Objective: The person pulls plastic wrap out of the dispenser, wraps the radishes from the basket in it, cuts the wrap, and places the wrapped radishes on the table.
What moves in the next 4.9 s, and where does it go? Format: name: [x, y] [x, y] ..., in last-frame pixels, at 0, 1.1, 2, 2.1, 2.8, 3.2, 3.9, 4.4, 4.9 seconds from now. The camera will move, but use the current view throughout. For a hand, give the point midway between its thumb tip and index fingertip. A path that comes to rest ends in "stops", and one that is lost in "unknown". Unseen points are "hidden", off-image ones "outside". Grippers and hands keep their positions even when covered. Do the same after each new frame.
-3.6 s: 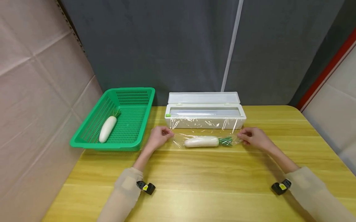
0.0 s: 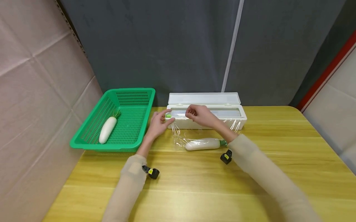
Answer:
small green slide cutter: [168, 116] [167, 117] hidden hidden hidden hidden hidden [194, 117] [204, 116]
right hand: [186, 116] [168, 116] [171, 116] [171, 116] [173, 117] [173, 116] [183, 117] [195, 116] [207, 116]

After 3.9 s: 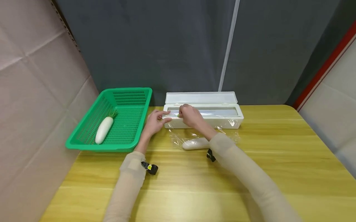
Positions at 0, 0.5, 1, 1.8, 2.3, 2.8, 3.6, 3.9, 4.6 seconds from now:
sheet of clear plastic wrap: [196, 134] [196, 134] [196, 134] [196, 134] [196, 134] [196, 134] [204, 133] stops
small green slide cutter: hidden [191, 116] [201, 115] [225, 116] [236, 116] [240, 115] hidden hidden hidden
left hand: [170, 116] [170, 116] [170, 116] [170, 116] [170, 116] [170, 116] [171, 116] [170, 118] [171, 124]
right hand: [180, 116] [192, 116] [204, 116] [227, 115] [238, 116] [242, 115] [235, 118] stops

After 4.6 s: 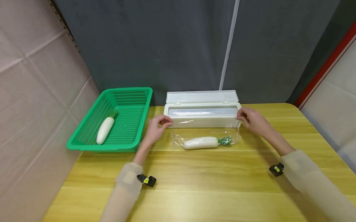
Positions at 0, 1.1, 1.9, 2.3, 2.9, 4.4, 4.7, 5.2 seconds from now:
white radish with green leaves: [205, 142] [205, 142] [205, 143] [205, 142] [205, 141] [205, 140] [206, 138] [207, 131]
sheet of clear plastic wrap: [205, 133] [205, 139] [205, 144] [205, 142] [205, 141] [205, 140] [206, 138] [207, 131]
left hand: [171, 123] [174, 141] [174, 153] [173, 149] [175, 143] [181, 142] [181, 140] [178, 134]
right hand: [238, 118] [241, 136] [239, 146] [238, 145] [239, 140] [231, 141] [233, 136] [237, 126]

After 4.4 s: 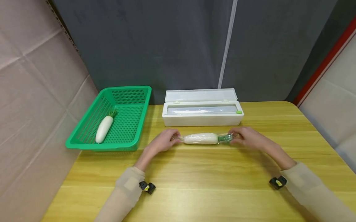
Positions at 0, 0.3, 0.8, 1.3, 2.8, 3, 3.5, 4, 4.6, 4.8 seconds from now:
white radish with green leaves: [204, 139] [205, 136] [206, 129] [205, 129] [212, 128] [211, 128] [212, 129] [211, 131] [210, 126] [209, 120]
sheet of clear plastic wrap: [204, 139] [205, 136] [206, 129] [205, 129] [212, 128] [211, 128] [212, 129] [211, 131] [210, 126] [209, 120]
left hand: [181, 141] [180, 139] [177, 133] [175, 133] [180, 134] [180, 135] [193, 140] [202, 140] [203, 140] [204, 136]
right hand: [230, 140] [232, 135] [236, 124] [238, 126] [245, 119] [244, 117] [243, 113] [237, 111] [234, 103] [225, 109]

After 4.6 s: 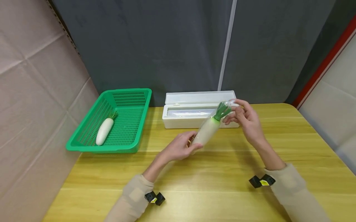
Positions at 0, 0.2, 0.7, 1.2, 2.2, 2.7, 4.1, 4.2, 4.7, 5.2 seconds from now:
white radish with green leaves: [210, 128] [209, 121] [212, 116] [214, 116] [224, 113] [234, 115] [269, 118] [272, 119] [282, 122] [286, 123]
sheet of clear plastic wrap: [210, 128] [209, 121] [212, 116] [214, 116] [224, 113] [234, 115] [269, 118] [272, 119] [282, 122] [286, 123]
left hand: [202, 142] [204, 138] [207, 134] [209, 131] [190, 123] [179, 119] [169, 114] stops
right hand: [234, 105] [225, 111] [214, 120] [215, 120] [228, 114] [238, 114] [272, 114] [275, 114] [288, 118] [292, 120]

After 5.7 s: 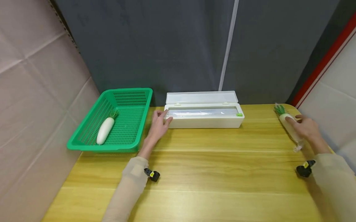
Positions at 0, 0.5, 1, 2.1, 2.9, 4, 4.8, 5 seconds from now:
sheet of clear plastic wrap: hidden hidden hidden [203, 113] [203, 113] [203, 110] [203, 107] [203, 106]
left hand: [169, 114] [169, 114] [171, 114] [173, 116] [172, 115] [171, 109] [171, 103] [170, 100]
right hand: [296, 118] [292, 114] [267, 110] [235, 114] [235, 114] [235, 105] [234, 101] [234, 98]

